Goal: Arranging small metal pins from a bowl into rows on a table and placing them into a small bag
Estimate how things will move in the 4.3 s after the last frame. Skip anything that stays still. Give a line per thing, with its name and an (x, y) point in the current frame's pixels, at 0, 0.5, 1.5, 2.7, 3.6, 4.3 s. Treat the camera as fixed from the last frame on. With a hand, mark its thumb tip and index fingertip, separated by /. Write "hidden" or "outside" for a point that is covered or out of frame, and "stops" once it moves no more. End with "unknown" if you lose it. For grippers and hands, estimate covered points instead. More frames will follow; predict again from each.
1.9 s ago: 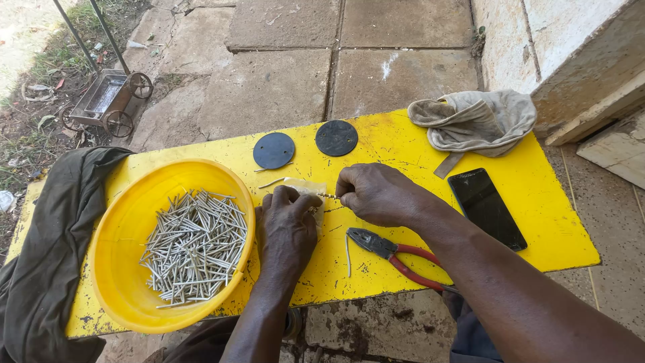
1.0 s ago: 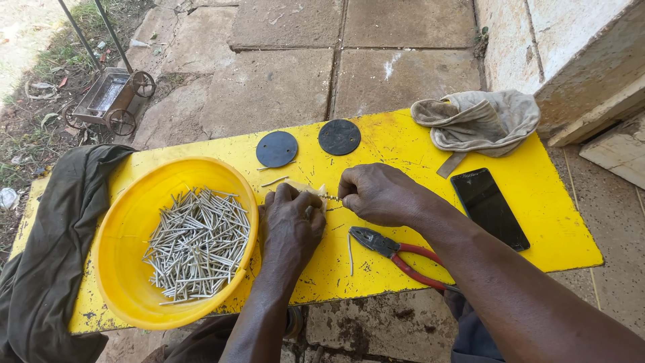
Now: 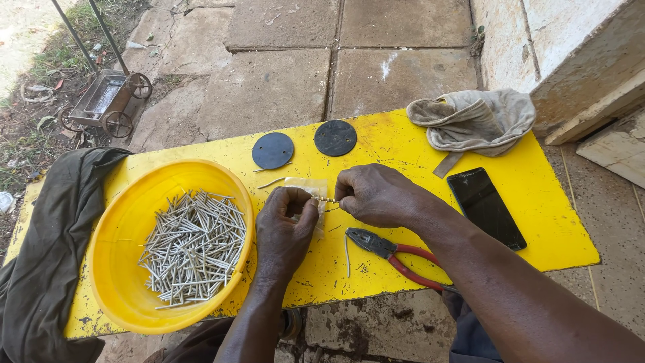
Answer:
right hand: (347, 197)/(343, 203) (349, 194)/(343, 200) (346, 191)/(343, 199) (346, 189)/(339, 190) stops

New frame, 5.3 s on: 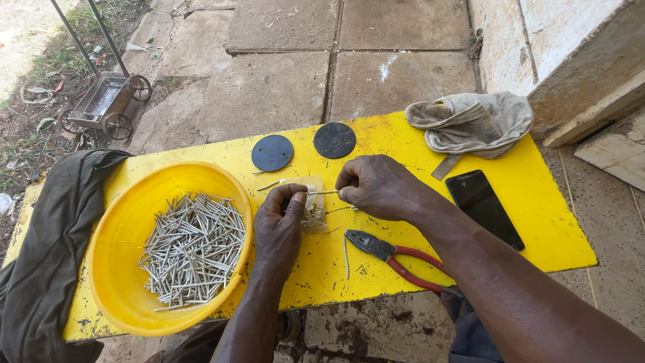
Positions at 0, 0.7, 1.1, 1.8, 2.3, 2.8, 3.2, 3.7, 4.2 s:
left hand: (299, 193)/(304, 188) (305, 199)/(309, 188) (312, 214)/(315, 204) (317, 210)/(315, 204) (312, 202)/(314, 191) (316, 205)/(318, 196) (313, 205)/(313, 204) (302, 201)/(307, 200) (300, 204)/(302, 203)

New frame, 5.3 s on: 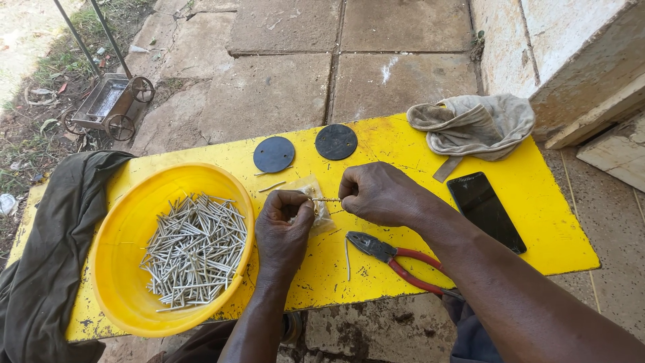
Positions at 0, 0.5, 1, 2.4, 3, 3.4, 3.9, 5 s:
metal pin threaded with gold beads: (329, 200) (330, 198) (329, 198) (359, 181) (366, 171) (367, 177) (367, 181) (363, 176)
left hand: (309, 203)/(304, 201) (314, 199)/(307, 195) (317, 199)/(312, 191) (343, 189)/(345, 179) (351, 176)/(354, 170) (354, 181)/(357, 177) (352, 181)/(356, 177) (335, 182)/(341, 176)
right hand: (350, 197)/(344, 202) (350, 197)/(344, 202) (348, 198)/(343, 202) (376, 180)/(371, 177) (383, 170)/(378, 168) (380, 175)/(375, 173) (383, 174)/(374, 175) (386, 169)/(379, 171)

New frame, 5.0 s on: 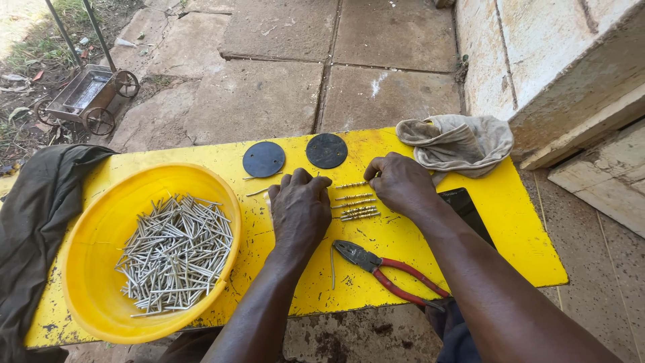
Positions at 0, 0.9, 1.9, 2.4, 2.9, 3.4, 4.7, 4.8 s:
metal pin threaded with gold beads: (352, 186) (353, 195) stops
small clear plastic bag of beads: (269, 207) (269, 207) hidden hidden hidden hidden (303, 212) (302, 209)
left hand: (324, 190)/(330, 184) (324, 199)/(334, 196) (325, 203)/(335, 204) (316, 197)/(328, 190) (318, 204)/(330, 201) (324, 206)/(340, 203) (300, 213)/(303, 203) (290, 214)/(303, 201)
right hand: (374, 179)/(368, 181) (374, 186)/(370, 190) (375, 190)/(370, 197) (377, 189)/(371, 193) (375, 192)/(371, 195) (370, 192)/(369, 193) (359, 169)/(354, 170) (349, 179)/(342, 184)

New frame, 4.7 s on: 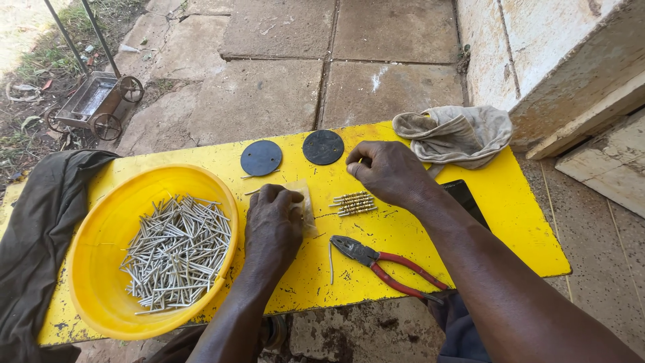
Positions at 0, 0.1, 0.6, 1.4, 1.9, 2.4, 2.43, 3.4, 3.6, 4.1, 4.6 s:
plain silver metal pin: hidden hidden hidden hidden hidden hidden hidden hidden (219, 196) (309, 194) (304, 197)
left hand: (298, 210)/(300, 200) (287, 212)/(300, 199) (299, 252)/(296, 243) (304, 222)/(306, 214) (256, 212)/(262, 192) (220, 209)/(227, 201) (220, 210)/(227, 203) (213, 213)/(226, 214) (208, 202)/(211, 197) (290, 206)/(299, 201) (290, 196)/(299, 184)
right hand: (354, 165)/(349, 166) (344, 175)/(337, 180) (321, 197)/(321, 195) (319, 192)/(316, 191) (323, 191)/(323, 188) (316, 193)/(314, 192) (316, 193)/(314, 192) (325, 187)/(321, 185) (324, 187)/(320, 185) (302, 190)/(292, 186) (313, 187)/(304, 190)

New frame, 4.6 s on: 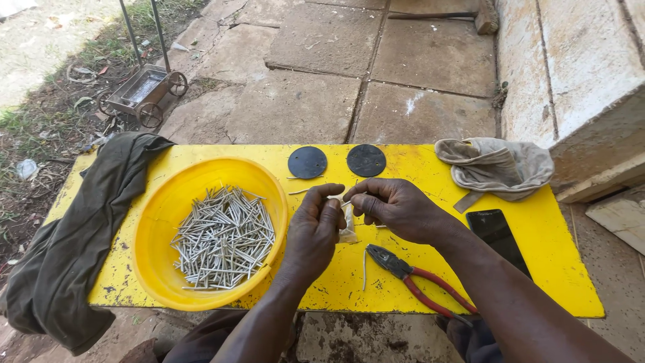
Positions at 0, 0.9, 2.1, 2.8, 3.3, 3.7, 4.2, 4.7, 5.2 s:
plain silver metal pin: (346, 204) (343, 191) (358, 192) (358, 195) (340, 191) (346, 186) (352, 207) (348, 216) (350, 212)
small clear plastic bag of beads: (346, 224) (346, 224) (346, 224) (346, 224) (346, 224) (335, 215) stops
left hand: (333, 201)/(343, 191) (325, 188)/(343, 194) (342, 183)/(344, 187) (343, 185)/(344, 191) (330, 187)/(336, 194) (322, 209)/(323, 199) (330, 221)/(333, 213) (333, 216)/(336, 213) (336, 210)/(340, 208)
right hand: (356, 196)/(345, 198) (362, 193)/(357, 190) (461, 236)/(480, 223) (419, 172)/(425, 177) (347, 194)/(341, 197) (356, 189)/(347, 188) (365, 204)/(360, 204) (362, 215)/(358, 219) (364, 210)/(361, 214)

